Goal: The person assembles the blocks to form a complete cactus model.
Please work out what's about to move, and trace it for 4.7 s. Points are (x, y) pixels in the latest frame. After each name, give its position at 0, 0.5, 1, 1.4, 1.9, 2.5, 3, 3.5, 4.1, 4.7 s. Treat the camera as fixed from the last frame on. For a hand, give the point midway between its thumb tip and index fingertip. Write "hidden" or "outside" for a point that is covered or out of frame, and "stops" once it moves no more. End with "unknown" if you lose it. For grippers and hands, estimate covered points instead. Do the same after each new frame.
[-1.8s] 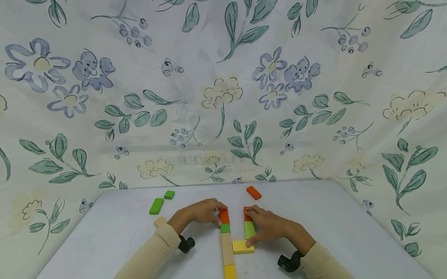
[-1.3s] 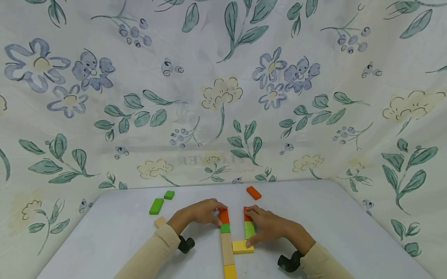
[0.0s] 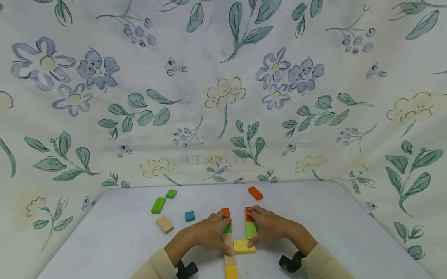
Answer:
red rectangular block: (256, 193) (256, 193) (256, 193) (256, 193) (256, 193) (257, 194) (259, 196) (244, 193) (225, 197) (225, 201)
right hand: (241, 229) (241, 230) (241, 225) (245, 204) (253, 190) (251, 197) (253, 198) (238, 195) (219, 199) (219, 204)

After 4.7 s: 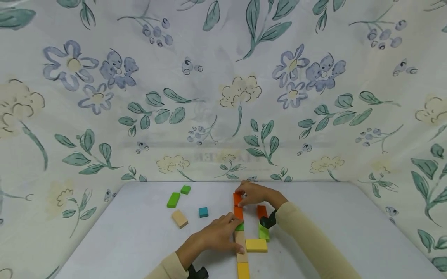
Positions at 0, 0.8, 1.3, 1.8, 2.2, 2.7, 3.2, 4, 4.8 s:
right hand: (232, 201) (232, 202) (231, 202) (232, 203) (233, 205) (233, 206) (247, 212) (255, 230) (255, 232)

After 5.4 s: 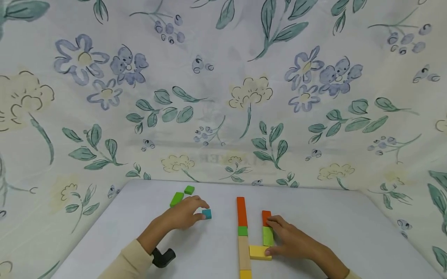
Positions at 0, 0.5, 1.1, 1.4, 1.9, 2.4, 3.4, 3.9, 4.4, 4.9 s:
small teal block: (207, 214) (207, 214) (207, 216) (208, 215) (212, 215) (216, 215) (229, 200) (238, 188) (240, 189) (242, 192)
left hand: (202, 215) (199, 212) (204, 218) (205, 218) (210, 217) (214, 217) (225, 203) (234, 190) (237, 192) (238, 193)

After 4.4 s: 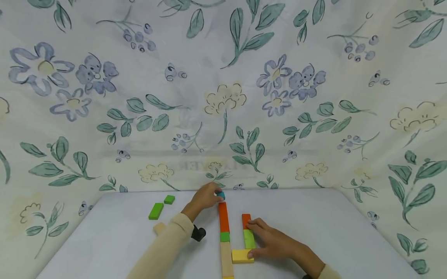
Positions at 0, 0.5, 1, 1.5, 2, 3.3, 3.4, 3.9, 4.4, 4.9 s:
left hand: (218, 197) (219, 199) (219, 200) (219, 200) (216, 195) (179, 209) (175, 211) (156, 231) (160, 236) (161, 237)

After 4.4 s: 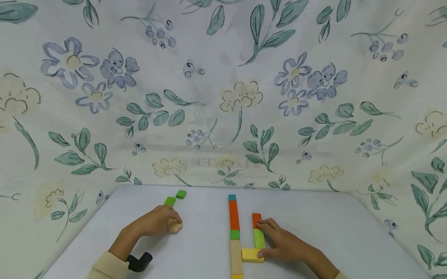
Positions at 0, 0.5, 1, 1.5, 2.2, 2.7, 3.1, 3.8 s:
plain wooden rectangular block: (175, 226) (177, 226) (177, 225) (184, 221) (208, 219) (221, 226) (223, 230) (224, 230)
left hand: (173, 229) (174, 230) (172, 228) (179, 224) (202, 222) (215, 229) (218, 233) (219, 233)

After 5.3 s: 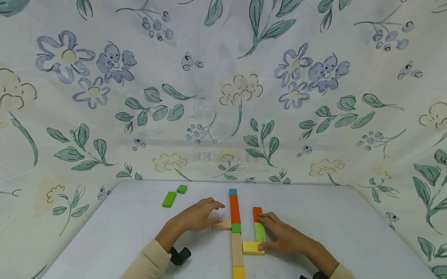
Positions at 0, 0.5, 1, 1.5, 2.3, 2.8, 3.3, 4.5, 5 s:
long green block: (169, 199) (169, 199) (169, 199) (169, 199) (169, 200) (169, 197) (180, 193) (204, 199) (210, 204)
left hand: (218, 216) (186, 198) (165, 196) (163, 198) (165, 202) (166, 198) (176, 193) (199, 200) (205, 205)

